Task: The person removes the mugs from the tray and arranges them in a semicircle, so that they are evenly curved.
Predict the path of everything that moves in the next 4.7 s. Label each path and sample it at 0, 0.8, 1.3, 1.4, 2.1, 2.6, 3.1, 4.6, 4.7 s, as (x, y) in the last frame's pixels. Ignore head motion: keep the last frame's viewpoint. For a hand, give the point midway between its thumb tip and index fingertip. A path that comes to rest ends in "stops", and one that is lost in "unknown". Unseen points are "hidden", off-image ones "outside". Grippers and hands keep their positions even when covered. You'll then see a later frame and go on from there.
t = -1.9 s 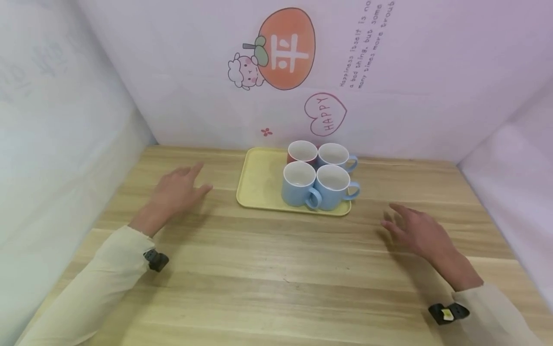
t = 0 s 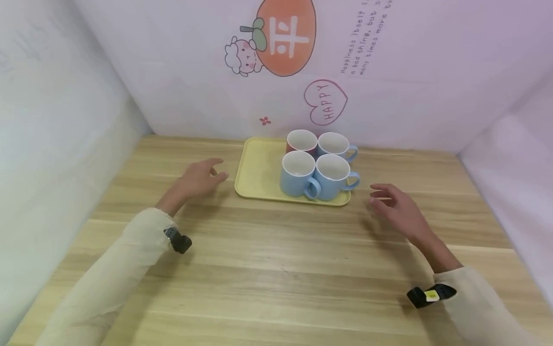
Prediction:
left hand: (230, 166) (236, 167) (238, 167) (239, 167) (241, 171) (243, 172) (245, 174) (249, 178) (249, 178)
right hand: (377, 192) (378, 183) (374, 178) (374, 178) (373, 178) (370, 175) (366, 173) (357, 174) (357, 175)

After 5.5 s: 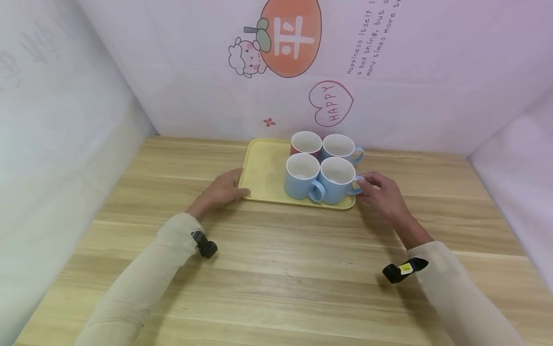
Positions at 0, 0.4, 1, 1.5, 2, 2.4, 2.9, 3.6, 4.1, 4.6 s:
light blue mug: (337, 180) (337, 181) (339, 180) (341, 179) (344, 179) (350, 180) (352, 181) stops
right hand: (364, 180) (366, 180) (367, 181) (369, 183) (375, 182) (381, 183) (383, 184) (383, 187) stops

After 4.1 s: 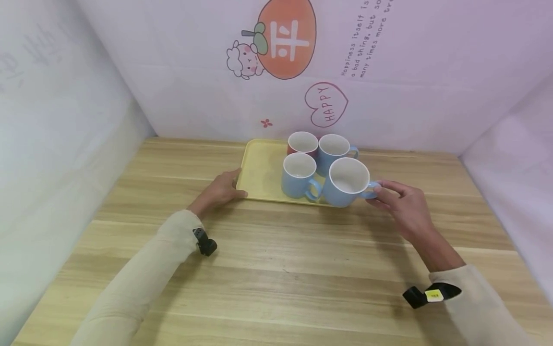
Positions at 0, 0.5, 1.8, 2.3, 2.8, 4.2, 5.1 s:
light blue mug: (347, 182) (348, 182) (300, 204) (285, 216) (273, 229) (254, 255) (249, 256)
right hand: (378, 187) (380, 186) (332, 198) (315, 206) (301, 214) (275, 230) (268, 230)

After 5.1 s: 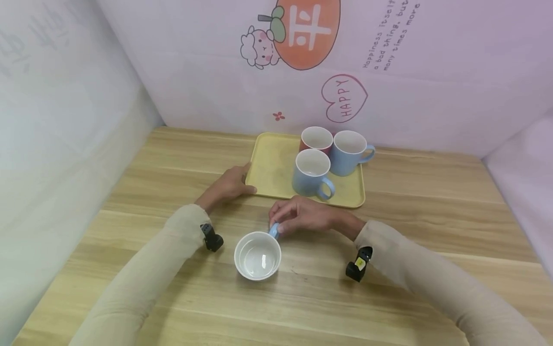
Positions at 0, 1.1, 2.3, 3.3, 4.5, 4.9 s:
right hand: (279, 231) (282, 218) (321, 201) (360, 172) (394, 158) (399, 155)

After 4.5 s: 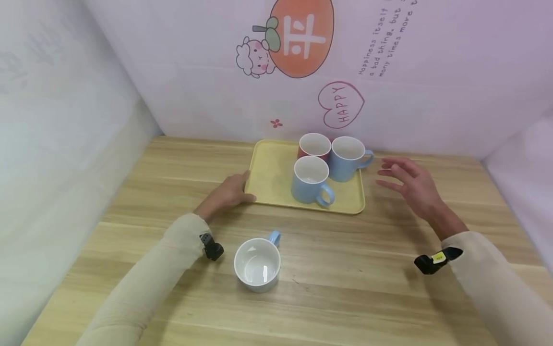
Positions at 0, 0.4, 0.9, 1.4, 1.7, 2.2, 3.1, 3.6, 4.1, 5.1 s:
right hand: (392, 163) (396, 160) (388, 156) (383, 154) (379, 152) (373, 150) (371, 153) (369, 153) (370, 155) (381, 155)

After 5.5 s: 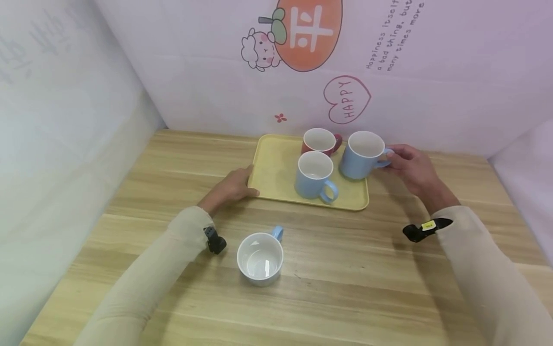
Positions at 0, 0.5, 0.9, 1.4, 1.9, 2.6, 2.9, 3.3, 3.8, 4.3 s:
light blue mug: (363, 155) (367, 157) (373, 158) (378, 162) (378, 164) (379, 167) (378, 168) (378, 170) (374, 176) (365, 186)
right hand: (390, 153) (397, 155) (402, 157) (407, 160) (410, 163) (410, 167) (409, 167) (411, 170) (408, 175) (398, 183)

